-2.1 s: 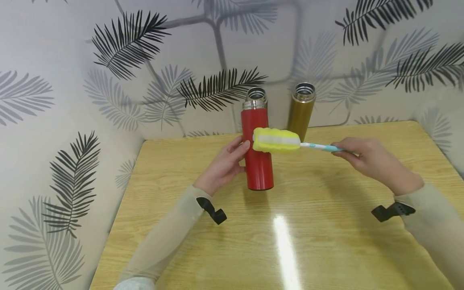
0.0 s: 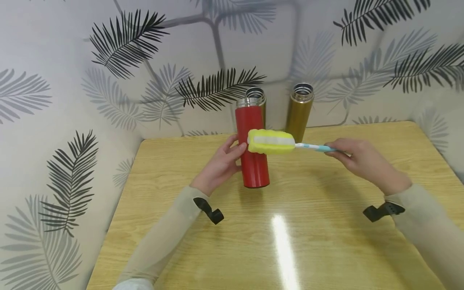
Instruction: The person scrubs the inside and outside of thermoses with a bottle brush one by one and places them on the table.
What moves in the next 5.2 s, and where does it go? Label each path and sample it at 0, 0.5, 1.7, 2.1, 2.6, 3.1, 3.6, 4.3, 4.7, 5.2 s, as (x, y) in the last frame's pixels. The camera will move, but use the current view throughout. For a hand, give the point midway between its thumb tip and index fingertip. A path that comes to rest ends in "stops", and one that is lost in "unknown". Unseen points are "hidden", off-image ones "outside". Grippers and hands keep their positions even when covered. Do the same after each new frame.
red thermos: (252, 145) (247, 136) (253, 150) (254, 149) (252, 143) (247, 139) (248, 142) (251, 149) (252, 148) (247, 142)
yellow sponge bottle brush with blue handle: (298, 145) (301, 165) (300, 127) (302, 119) (297, 136) (296, 165) (297, 157) (298, 132) (299, 122) (298, 144)
right hand: (320, 153) (324, 163) (326, 134) (325, 134) (320, 144) (320, 162) (321, 153) (323, 136) (322, 132) (321, 147)

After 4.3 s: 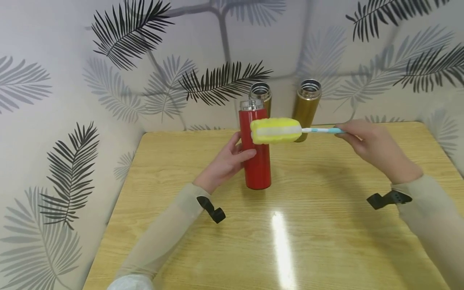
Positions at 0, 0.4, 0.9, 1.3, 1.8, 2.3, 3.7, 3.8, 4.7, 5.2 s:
red thermos: (255, 147) (256, 145) (252, 139) (249, 133) (249, 133) (251, 138) (252, 137) (251, 135) (256, 139) (258, 148)
yellow sponge bottle brush with blue handle: (304, 130) (305, 120) (303, 142) (305, 156) (308, 158) (306, 143) (303, 145) (303, 149) (305, 153) (311, 132)
left hand: (253, 140) (251, 140) (246, 135) (241, 129) (243, 131) (246, 136) (246, 136) (245, 135) (248, 137) (257, 144)
right hand: (330, 135) (329, 131) (327, 146) (327, 155) (331, 156) (331, 146) (323, 149) (324, 153) (328, 151) (334, 138)

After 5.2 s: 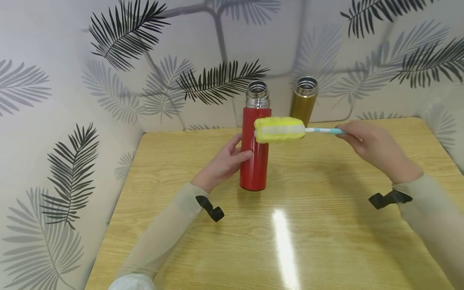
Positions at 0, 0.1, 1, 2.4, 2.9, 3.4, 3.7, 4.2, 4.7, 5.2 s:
red thermos: (255, 147) (254, 147) (251, 136) (252, 145) (255, 144) (249, 136) (246, 132) (253, 140) (256, 148) (255, 146)
yellow sponge bottle brush with blue handle: (307, 130) (311, 123) (299, 151) (305, 127) (304, 127) (300, 147) (303, 163) (304, 149) (307, 129) (307, 130)
left hand: (254, 143) (252, 142) (244, 134) (250, 142) (250, 142) (242, 134) (241, 133) (248, 140) (254, 145) (252, 144)
right hand: (330, 135) (333, 133) (321, 153) (326, 136) (324, 136) (321, 149) (321, 158) (325, 148) (328, 136) (325, 140)

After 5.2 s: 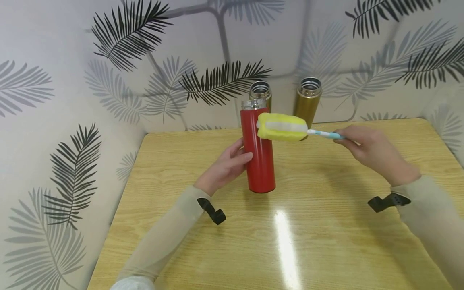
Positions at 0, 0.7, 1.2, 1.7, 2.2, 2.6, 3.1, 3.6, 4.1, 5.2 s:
red thermos: (258, 147) (245, 135) (253, 144) (257, 146) (260, 153) (248, 148) (235, 139) (239, 136) (238, 136) (244, 132)
yellow sponge bottle brush with blue handle: (310, 131) (303, 161) (308, 150) (313, 133) (316, 119) (319, 118) (309, 155) (288, 157) (295, 154) (286, 154)
left hand: (255, 145) (242, 134) (248, 140) (251, 142) (254, 147) (244, 144) (236, 140) (238, 134) (238, 136) (245, 132)
right hand: (329, 141) (325, 156) (329, 148) (332, 140) (334, 130) (340, 136) (337, 158) (312, 155) (320, 153) (313, 152)

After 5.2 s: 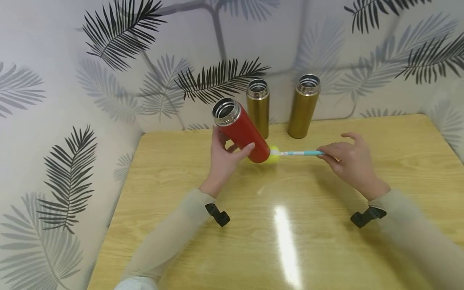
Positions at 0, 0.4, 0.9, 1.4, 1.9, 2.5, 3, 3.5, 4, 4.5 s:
red thermos: (242, 131) (230, 129) (236, 129) (218, 130) (184, 129) (161, 129) (153, 131) stops
yellow sponge bottle brush with blue handle: (285, 153) (290, 157) (282, 154) (286, 161) (294, 165) (296, 165) (295, 165) (294, 169) (294, 169) (295, 173)
left hand: (242, 132) (231, 129) (237, 129) (221, 131) (191, 130) (169, 129) (161, 130) (159, 131) (160, 130) (149, 134)
right hand: (312, 150) (316, 153) (309, 151) (313, 159) (321, 163) (325, 165) (324, 165) (324, 168) (325, 170) (327, 170)

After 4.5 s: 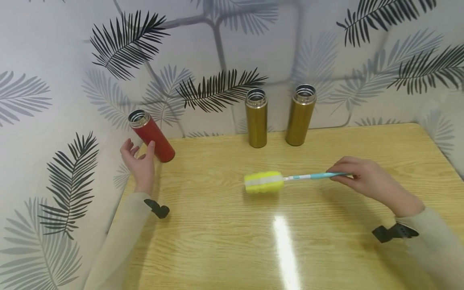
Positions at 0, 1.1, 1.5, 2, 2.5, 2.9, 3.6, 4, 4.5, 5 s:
yellow sponge bottle brush with blue handle: (292, 178) (307, 171) (316, 176) (321, 166) (326, 161) (326, 163) (332, 159) (334, 159) (337, 159) (337, 155)
gold thermos: (257, 119) (257, 119) (257, 119) (257, 119) (256, 119) (257, 119) (258, 132) (259, 145) (263, 157) (267, 162)
left hand: (150, 140) (202, 144) (223, 135) (237, 122) (253, 115) (256, 114) (257, 126) (260, 138) (263, 150) (267, 155)
right hand: (324, 175) (340, 162) (348, 153) (352, 142) (353, 140) (352, 141) (360, 135) (363, 134) (364, 134) (364, 130)

